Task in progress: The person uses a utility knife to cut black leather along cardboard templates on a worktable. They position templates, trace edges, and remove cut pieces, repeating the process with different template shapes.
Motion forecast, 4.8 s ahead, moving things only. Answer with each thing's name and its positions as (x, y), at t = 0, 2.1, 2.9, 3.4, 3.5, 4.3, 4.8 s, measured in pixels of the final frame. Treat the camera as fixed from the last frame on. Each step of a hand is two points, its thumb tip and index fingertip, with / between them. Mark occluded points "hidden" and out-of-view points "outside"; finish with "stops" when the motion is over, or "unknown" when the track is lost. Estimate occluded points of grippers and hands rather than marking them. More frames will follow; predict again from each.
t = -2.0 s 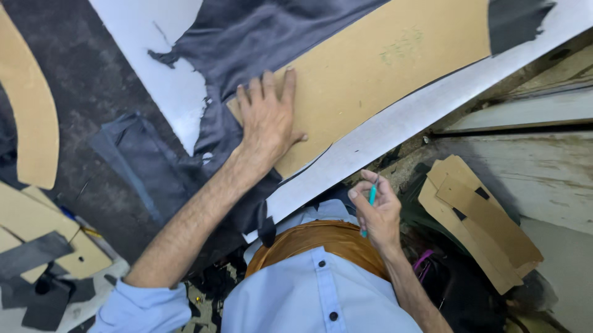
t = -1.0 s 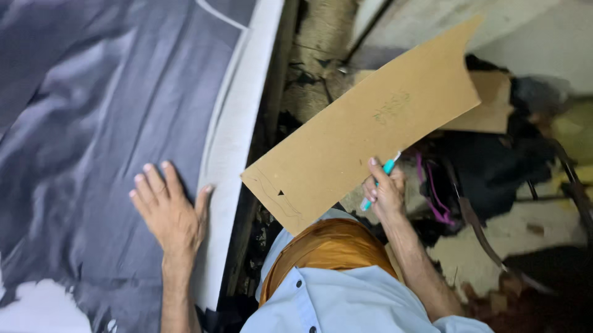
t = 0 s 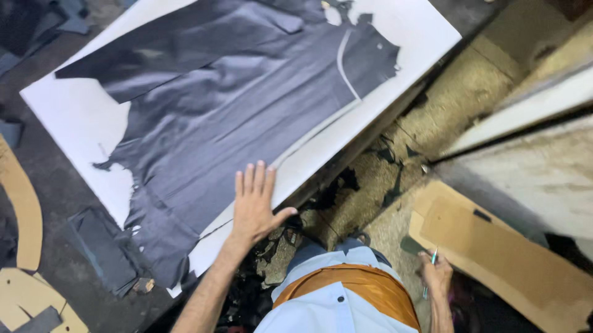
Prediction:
teal utility knife: (432, 264) hidden (286, 171) (272, 102) (265, 94) (251, 159) (252, 165)
matte dark leather panel: (181, 48) hidden (221, 141) (201, 124) (198, 120) (199, 130) (185, 126)
glossy black leather panel: (259, 134) (213, 128) (200, 104) stops
left hand: (295, 211)/(268, 167) (168, 212)/(156, 215) (162, 220)/(137, 222) (149, 206)/(144, 204) (147, 208)/(147, 211) (115, 206)/(119, 207) (114, 189)/(117, 202)

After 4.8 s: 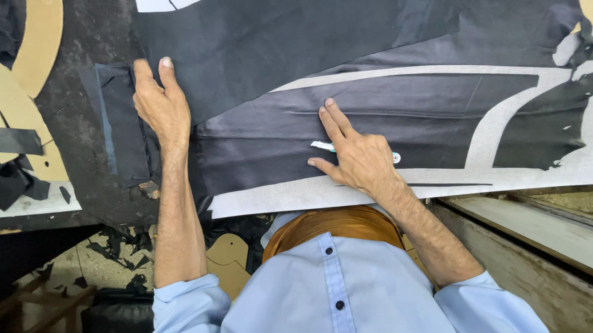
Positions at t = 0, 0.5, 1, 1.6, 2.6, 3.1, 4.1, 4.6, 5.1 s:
teal utility knife: (334, 148) (324, 146) (362, 82) (454, 145) (491, 123) (353, 140) (405, 93) outside (407, 41)
matte dark leather panel: (287, 37) (282, 43) (309, 103) (348, 136) (336, 135) (269, 146) (298, 111) outside outside
glossy black leather panel: (361, 116) (361, 116) (361, 116) (361, 116) (256, 160) (201, 182) (212, 129) outside hidden
left hand: (165, 60)/(161, 78) (172, 67)/(160, 81) (205, 174)/(196, 179) (202, 155)/(189, 152) (214, 154)/(204, 151) (208, 151)/(188, 144) (235, 131)/(230, 116) outside outside
right hand: (311, 163)/(326, 111) (304, 165)/(323, 109) (348, 83)/(366, 45) (442, 130)/(470, 119) (467, 115)/(473, 123) (329, 135)/(340, 121) (376, 91)/(374, 81) outside outside

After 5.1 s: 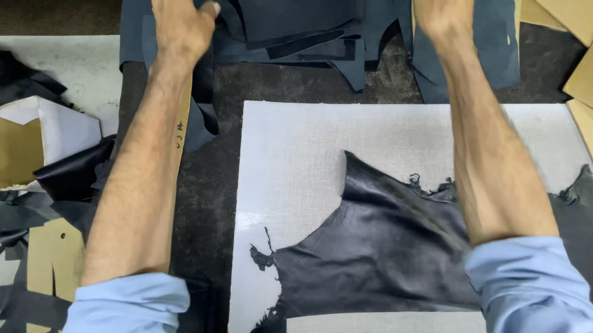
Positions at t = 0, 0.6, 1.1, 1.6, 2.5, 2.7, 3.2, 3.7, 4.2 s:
teal utility knife: (491, 296) outside outside (434, 289) outside outside outside outside outside
matte dark leather panel: (301, 19) (296, 30) (296, 30) (296, 30) (296, 30) (296, 30) hidden hidden hidden
left hand: (218, 2)/outside outside outside (350, 292)/(327, 262) (350, 295)/(329, 263) outside/(343, 309) outside outside outside
right hand: outside outside outside/(466, 329) (414, 280)/(426, 265) outside/(433, 318) outside outside outside outside

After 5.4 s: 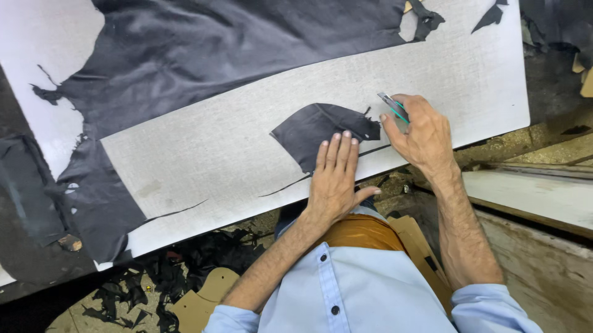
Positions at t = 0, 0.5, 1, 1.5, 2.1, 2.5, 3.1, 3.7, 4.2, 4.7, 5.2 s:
teal utility knife: (397, 109) (350, 139) (326, 152) (444, 131) (318, 124) (457, 110) (376, 158) (292, 143) (340, 178) (351, 174) (374, 159)
curved black leather offcut: (320, 132) (323, 138) (327, 129) (326, 136) (326, 137) (327, 135) (328, 137) (328, 134) (334, 138) (330, 156) (349, 145)
small black leather strip: hidden hidden hidden hidden hidden (327, 132) (327, 132) (327, 132) (334, 133) (230, 168) outside
left hand: (379, 192)/(353, 143) (286, 151)/(280, 125) (282, 139)/(272, 126) (279, 135)/(272, 125) (272, 136)/(260, 124) (275, 137)/(263, 120) (275, 132)/(267, 121) (262, 126)/(264, 120) (314, 140)/(302, 127) (227, 188)/(219, 175) (29, 202)/(22, 198)
right hand: (390, 117)/(397, 106) (357, 141)/(350, 134) (314, 157)/(302, 148) (421, 129)/(423, 123) (302, 130)/(292, 123) (426, 112)/(419, 107) (374, 166)/(378, 153) (290, 155)/(293, 140) (326, 175)/(339, 171) (332, 174)/(341, 174) (349, 157)/(360, 162)

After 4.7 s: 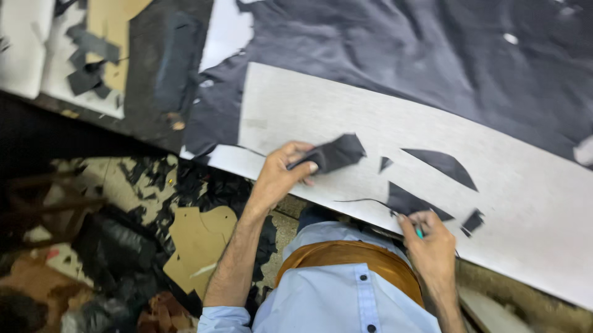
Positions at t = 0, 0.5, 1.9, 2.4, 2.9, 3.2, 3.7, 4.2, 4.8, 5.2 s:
teal utility knife: (418, 230) (444, 232) (418, 279) outside outside (586, 200) (552, 212) (567, 236) (519, 223) (486, 237)
large black leather hide: (431, 56) (431, 56) (431, 56) (428, 49) (460, 103) (396, 101) (390, 107) (387, 111) (399, 116) (389, 111)
curved black leather offcut: (412, 203) (431, 203) (398, 262) hidden hidden hidden hidden hidden hidden hidden
small black leather strip: (332, 154) (173, 51) (179, 58) stops
left hand: (314, 167)/(314, 152) (174, 73)/(170, 67) (374, 247)/(379, 248) (329, 167)/(331, 154) (262, 94)/(275, 76) (240, 92)/(256, 75) (306, 135)/(296, 90) (507, 238)/(526, 172) (308, 95)/(275, 53) (306, 151)/(287, 112)
right hand: (401, 218)/(408, 222) (422, 213)/(428, 224) (416, 263)/(416, 256) (579, 114)/outside outside (559, 188)/(570, 196) (539, 198)/(544, 203) (565, 215)/(580, 212) (495, 208)/(534, 197) (477, 218)/(512, 211)

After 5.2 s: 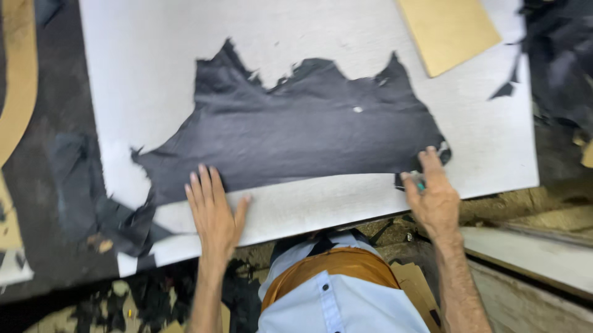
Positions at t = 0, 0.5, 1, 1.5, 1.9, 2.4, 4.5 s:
teal utility knife: (421, 185) (409, 189) (411, 189) (415, 193) (499, 141) (517, 86) hidden
left hand: (247, 197)/(211, 173) (317, 256)/(305, 246) (321, 255)/(304, 252) (328, 245)/(315, 247) (353, 237)/(342, 240) (357, 254)/(353, 252) (359, 147)/(320, 128)
right hand: (406, 174)/(423, 155) (401, 182)/(415, 165) (403, 182)/(416, 167) (405, 183)/(416, 164) (476, 134)/(482, 118) (506, 57)/(512, 46) unknown

